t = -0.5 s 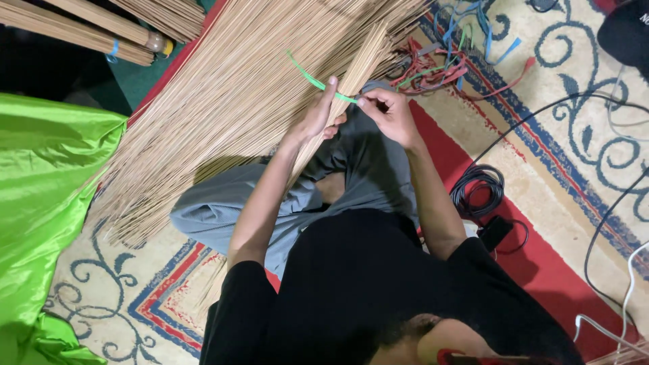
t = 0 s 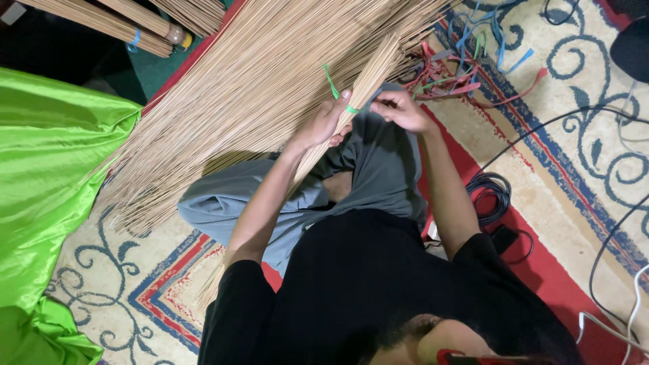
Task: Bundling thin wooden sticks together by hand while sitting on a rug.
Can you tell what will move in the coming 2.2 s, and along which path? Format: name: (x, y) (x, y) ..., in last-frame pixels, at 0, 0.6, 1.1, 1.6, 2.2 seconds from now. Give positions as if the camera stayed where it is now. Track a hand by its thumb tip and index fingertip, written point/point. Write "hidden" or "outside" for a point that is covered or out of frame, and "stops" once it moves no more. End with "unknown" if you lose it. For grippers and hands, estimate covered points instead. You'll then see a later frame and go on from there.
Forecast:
bundle of thin wooden sticks: (328, 137) (357, 145) (326, 150) (327, 156) (323, 161)
green tying strip: (340, 99) (364, 124) (341, 119) (333, 127) (333, 124)
left hand: (346, 91)/(351, 120) (382, 131)/(387, 136) (349, 118)/(358, 127) (350, 123)/(351, 144) (350, 129)/(347, 143)
right hand: (370, 105)/(371, 112) (375, 98)/(378, 98) (371, 125)/(363, 126) (383, 113)/(385, 119) (349, 121)/(353, 129)

